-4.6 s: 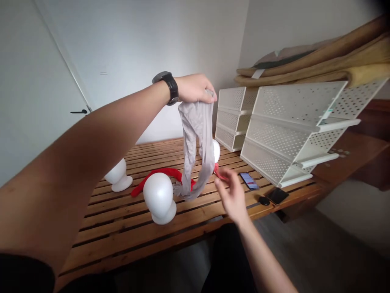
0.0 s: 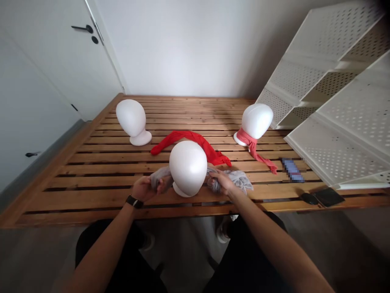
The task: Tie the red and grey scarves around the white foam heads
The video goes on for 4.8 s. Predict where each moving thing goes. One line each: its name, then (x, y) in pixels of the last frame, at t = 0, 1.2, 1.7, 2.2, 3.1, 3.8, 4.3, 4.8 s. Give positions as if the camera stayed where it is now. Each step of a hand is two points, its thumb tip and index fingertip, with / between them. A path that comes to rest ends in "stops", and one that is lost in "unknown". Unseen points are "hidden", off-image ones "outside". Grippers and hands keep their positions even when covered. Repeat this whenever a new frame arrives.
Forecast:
grey scarf: (221, 180) (216, 200) (196, 203) (183, 207) (185, 226) (196, 228) (230, 183) (242, 159)
white foam head: (188, 168) (188, 168) (188, 168) (188, 168) (174, 184) (193, 179) (292, 156) (272, 147)
right hand: (207, 174)/(209, 175) (200, 201)/(195, 201) (206, 196)/(202, 191) (207, 199)/(202, 192) (167, 211)/(189, 169) (191, 196)/(216, 164) (291, 172)/(341, 144) (275, 155)/(298, 135)

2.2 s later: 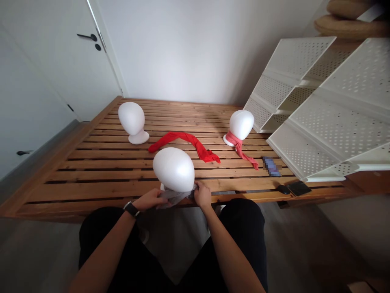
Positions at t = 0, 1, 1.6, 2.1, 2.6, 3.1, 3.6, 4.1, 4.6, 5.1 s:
grey scarf: (177, 197) (178, 215) (190, 217) (227, 174) (239, 154) (238, 154) (230, 153) stops
white foam head: (174, 170) (169, 174) (188, 170) (268, 149) (255, 144) (256, 139) (254, 143) stops
white foam head: (133, 121) (133, 121) (133, 121) (133, 121) (133, 121) (133, 121) (133, 121) (134, 121) (142, 118) (169, 154)
right hand: (198, 190)/(194, 184) (164, 190)/(183, 157) (184, 178)/(203, 153) (260, 160)/(290, 138) (253, 151)/(271, 135) (256, 146)/(273, 130) (233, 188)/(248, 175) (222, 194)/(230, 181) (220, 197)/(226, 183) (173, 174)/(182, 159)

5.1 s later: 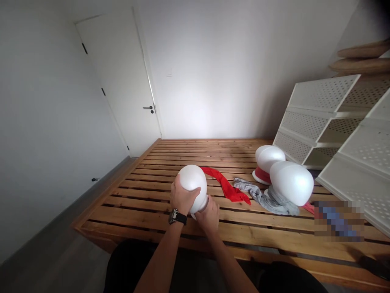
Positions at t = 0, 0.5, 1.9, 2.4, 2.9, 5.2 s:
bright red scarf: (218, 175) (212, 170) (236, 132) (296, 108) (243, 134) (217, 240)
white foam head: (193, 187) (210, 197) (207, 205) stops
left hand: (196, 190)/(180, 174) (181, 183)/(177, 178) (275, 98)/(272, 95) outside unknown
right hand: (196, 208)/(205, 194) (207, 213)/(213, 204) (283, 176)/(300, 157) outside/(289, 52) (281, 167)/(273, 169) (225, 238)/(225, 236)

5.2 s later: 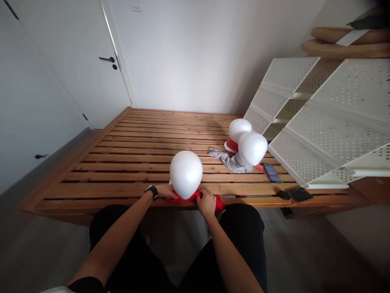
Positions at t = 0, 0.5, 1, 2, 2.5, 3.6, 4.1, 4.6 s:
bright red scarf: (192, 198) (183, 199) (179, 196) (168, 198) (157, 204) (165, 212) (171, 218) (211, 198)
left hand: (177, 196)/(180, 192) (171, 201)/(173, 201) (165, 190)/(163, 198) (139, 193)/(140, 194) (141, 198)/(140, 200) (168, 234)/(169, 233) (175, 259)/(173, 261) (169, 209)/(171, 210)

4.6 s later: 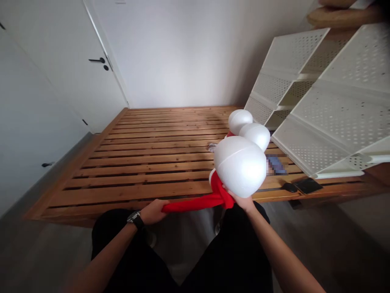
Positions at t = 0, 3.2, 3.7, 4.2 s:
bright red scarf: (207, 200) (241, 179) stops
left hand: (167, 210)/(170, 212) (169, 201)/(168, 189) (172, 213)/(171, 190) (172, 210)/(172, 187)

